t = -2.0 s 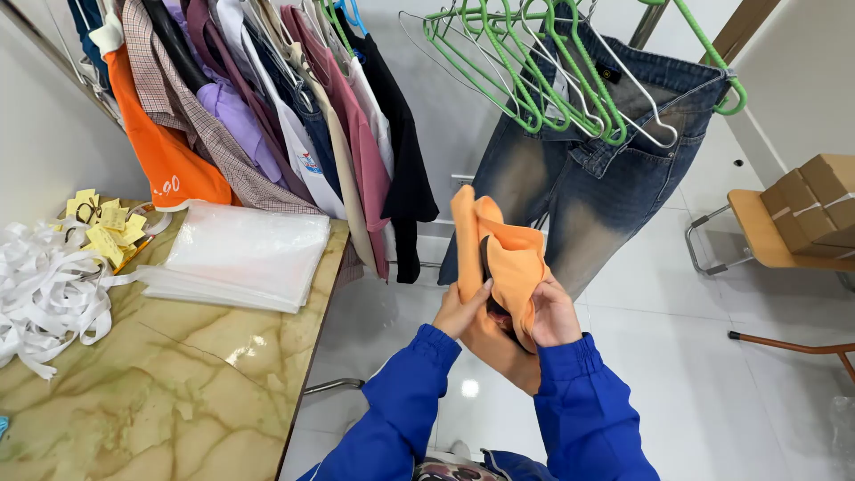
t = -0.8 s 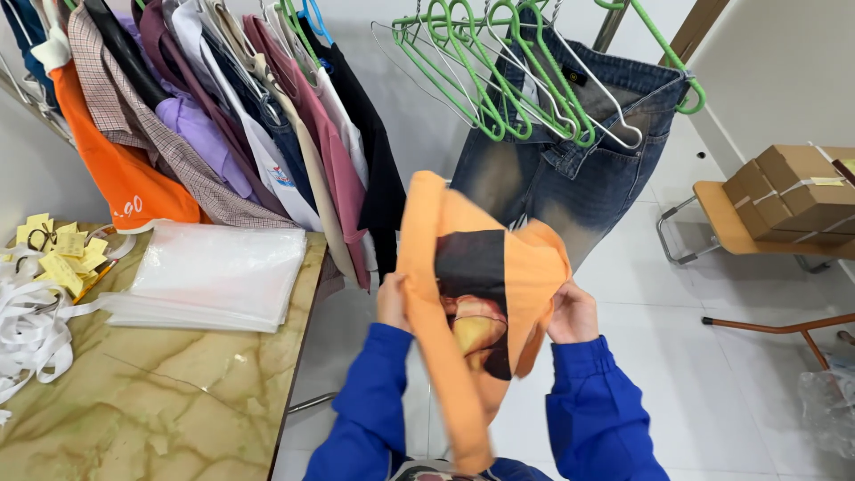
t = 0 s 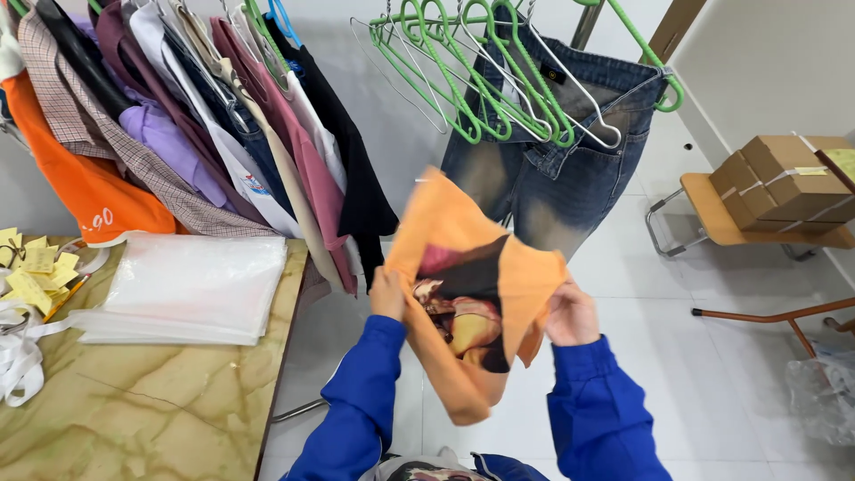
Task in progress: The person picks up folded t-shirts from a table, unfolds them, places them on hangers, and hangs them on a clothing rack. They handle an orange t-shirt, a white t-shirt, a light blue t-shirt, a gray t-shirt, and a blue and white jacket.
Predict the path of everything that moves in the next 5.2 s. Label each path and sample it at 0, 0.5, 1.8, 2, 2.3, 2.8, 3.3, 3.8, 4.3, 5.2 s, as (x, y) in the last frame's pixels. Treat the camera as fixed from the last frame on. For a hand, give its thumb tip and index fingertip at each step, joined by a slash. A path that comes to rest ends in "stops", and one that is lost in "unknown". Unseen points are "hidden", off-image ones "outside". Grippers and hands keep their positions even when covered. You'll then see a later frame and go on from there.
orange printed t-shirt: (470, 294) (478, 296) (478, 323) (480, 310) (464, 314) (469, 318) (468, 302) (432, 354) (452, 350) (468, 335)
left hand: (389, 269)/(390, 272) (378, 248)/(382, 250) (462, 272)/(452, 278) (437, 269)/(441, 280) (426, 260)/(439, 267) (480, 295)/(460, 267) (419, 256)/(424, 263) (440, 271)/(448, 290) (432, 283)/(423, 269) (449, 264)/(451, 276)
right hand: (550, 285)/(549, 257) (579, 270)/(580, 240) (483, 286)/(481, 282) (494, 292)/(492, 286) (496, 306)/(496, 298) (468, 305)/(475, 275) (470, 305)/(454, 280) (455, 321)/(459, 292) (478, 276)/(474, 270) (483, 297)/(487, 291)

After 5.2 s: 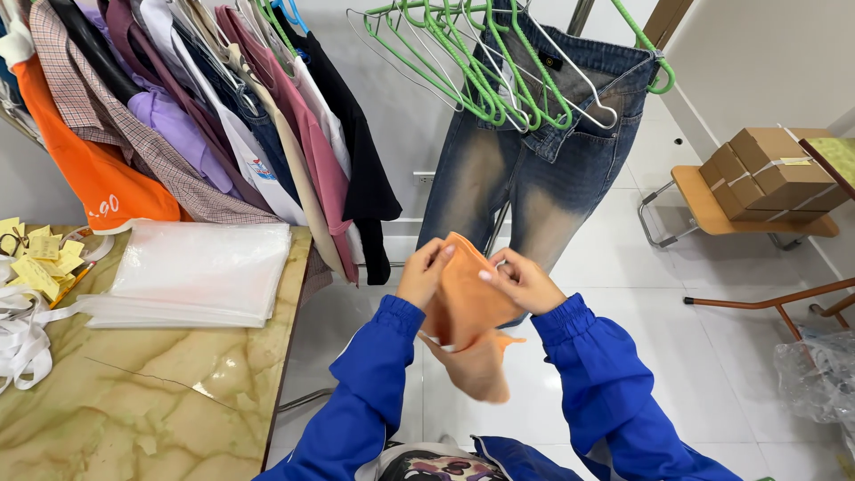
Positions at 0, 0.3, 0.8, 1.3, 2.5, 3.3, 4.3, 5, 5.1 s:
orange printed t-shirt: (470, 314) (433, 342) (442, 322) (479, 306) (496, 318) (472, 320) (438, 273) (403, 185) (399, 180)
left hand: (451, 246)/(453, 258) (477, 262)/(480, 263) (454, 304)/(444, 285) (447, 255)/(441, 257) (516, 264)/(507, 264) (467, 271)/(464, 257) (390, 245)/(383, 229) (362, 95)/(356, 115) (358, 91)/(352, 112)
right hand: (485, 276)/(488, 271) (457, 311)/(471, 282) (480, 252)/(475, 251) (542, 249)/(540, 248) (491, 281)/(495, 239) (481, 255)/(477, 253) (539, 195)/(533, 202) (462, 102)/(469, 98) (458, 93)/(465, 96)

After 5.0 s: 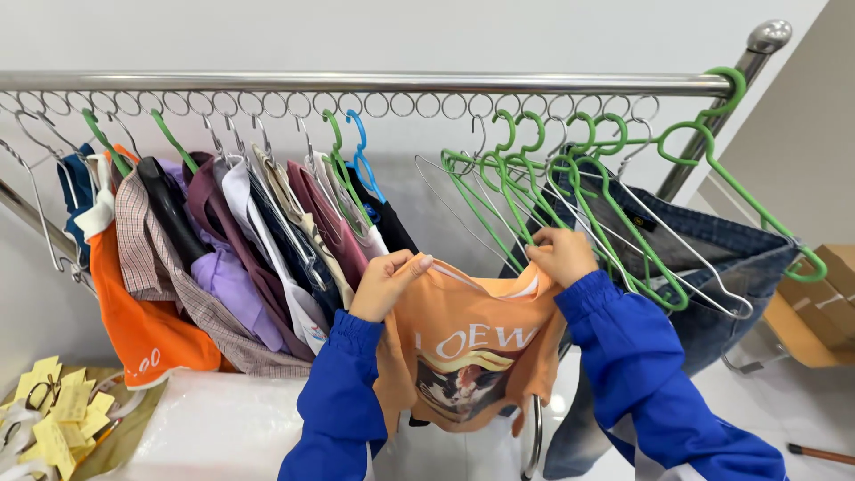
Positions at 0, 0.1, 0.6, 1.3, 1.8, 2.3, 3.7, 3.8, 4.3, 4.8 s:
orange printed t-shirt: (468, 347) (463, 342) (494, 372) outside outside outside outside outside outside outside
green plastic hanger: (537, 214) (535, 212) (542, 214) (654, 384) (537, 470) (559, 432) (575, 441) (567, 440) (608, 464) (602, 457)
left hand: (429, 257)/(421, 276) (425, 253)/(417, 273) (453, 290)/(440, 308) (519, 440)/(501, 464) (496, 432)/(497, 443) (489, 418)/(491, 429) (506, 470)/(501, 472) (491, 470)/(481, 474) outside (497, 475)/(497, 467)
right hand: (528, 248)/(535, 242) (525, 240)/(531, 241) (566, 293)/(579, 326) (721, 425)/(667, 407) outside (639, 422)/(652, 453) (644, 447)/(663, 474) (635, 448)/(656, 471) (627, 430)/(645, 453) (615, 418)/(634, 439)

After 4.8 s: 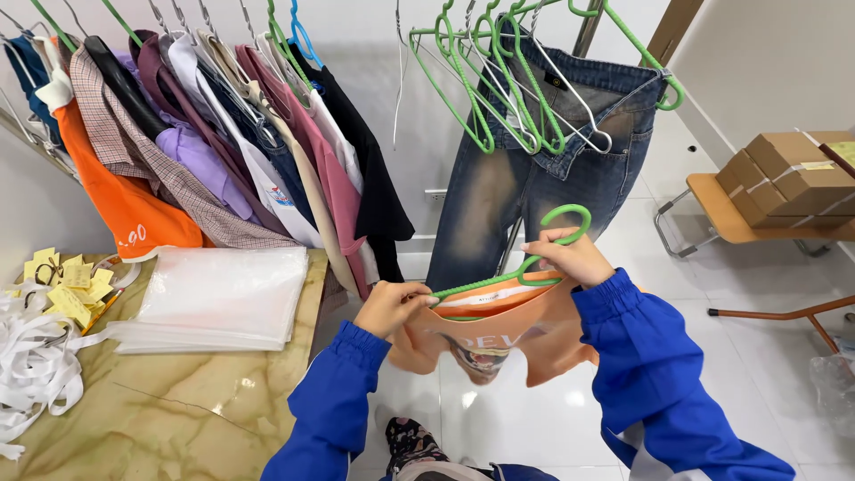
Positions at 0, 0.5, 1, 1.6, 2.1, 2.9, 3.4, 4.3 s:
orange printed t-shirt: (490, 334) (483, 343) (455, 350) (445, 318) (498, 315) (419, 194) (386, 147) (296, 304)
green plastic hanger: (514, 277) (513, 276) (454, 260) (435, 239) (462, 229) (372, 66) (330, 33) (333, 60)
left hand: (433, 299)/(434, 295) (427, 291)/(431, 291) (395, 288)/(385, 288) (373, 270)/(366, 270) (404, 242)/(391, 228) (400, 153)/(387, 135) (379, 130)/(374, 120) (322, 192)/(334, 187)
right hand: (525, 246)/(539, 261) (526, 247)/(536, 261) (512, 304)/(499, 268) (538, 280)/(529, 253) (553, 266)/(551, 260) (438, 145)/(436, 130) (388, 113)/(388, 100) (425, 158)/(426, 136)

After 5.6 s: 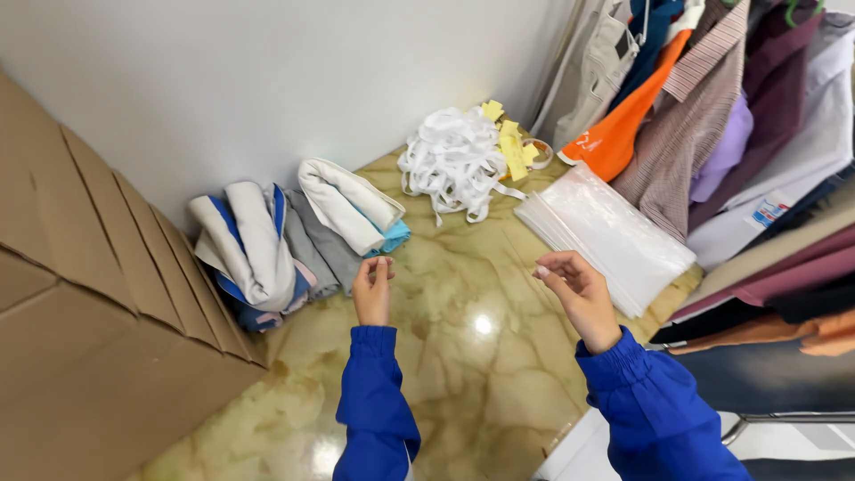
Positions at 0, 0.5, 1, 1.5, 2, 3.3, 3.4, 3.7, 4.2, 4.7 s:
white t-shirt: (347, 204) (350, 204) (355, 213) (527, 310) (609, 333) (761, 351) (744, 348) (721, 353) (711, 343) (704, 319)
left hand: (382, 261)/(389, 261) (387, 236)/(376, 230) (382, 235)/(376, 232) (505, 340)/(511, 330) (516, 357)/(515, 363) (740, 343)/(720, 309) (711, 314)/(700, 297) (667, 281)/(683, 280) (659, 289)/(686, 303) (665, 304)/(622, 281)
right hand: (539, 271)/(539, 260) (544, 281)/(545, 271) (534, 282)/(531, 272) (546, 252)/(513, 263) (685, 275)/(642, 262) (784, 332)/(743, 318) (765, 323)/(734, 312) (754, 320)/(725, 304) (751, 325)/(721, 302) (763, 319)/(760, 305)

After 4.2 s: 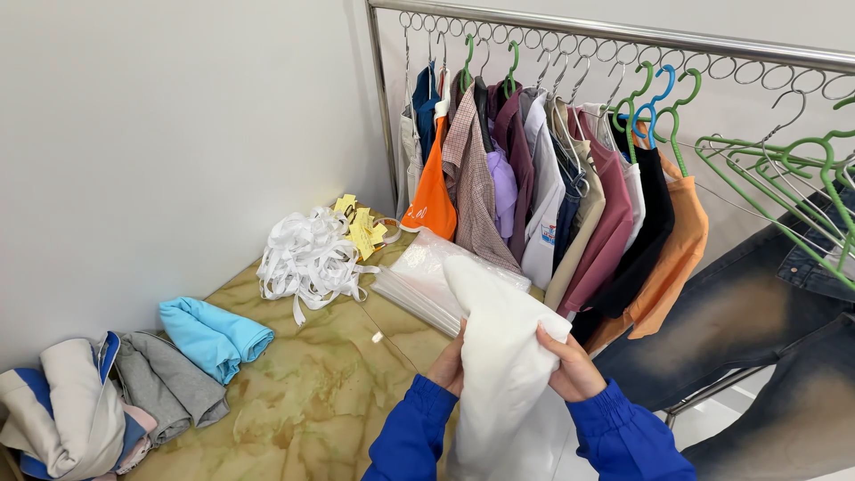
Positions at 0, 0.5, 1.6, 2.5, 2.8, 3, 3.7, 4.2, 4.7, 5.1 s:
white t-shirt: (505, 354) (501, 334) (519, 351) (513, 342) (504, 337) (502, 336) (498, 332) (560, 321) (658, 389) (661, 372)
left hand: (465, 319)/(500, 322) (472, 331)/(452, 319) (460, 318)/(469, 302) (456, 313)/(465, 300) (448, 321)/(455, 306) (448, 317)/(458, 300) (449, 309)/(457, 293) (495, 274)/(485, 277) (640, 327)/(617, 311) (619, 339)/(574, 306)
right hand: (538, 327)/(522, 314) (554, 317)/(556, 306) (581, 317)/(594, 297) (570, 316)/(573, 298) (559, 319)/(562, 302) (561, 316)/(562, 300) (558, 312)/(562, 293) (634, 314)/(638, 296) (707, 366)/(716, 357) (738, 375)/(749, 371)

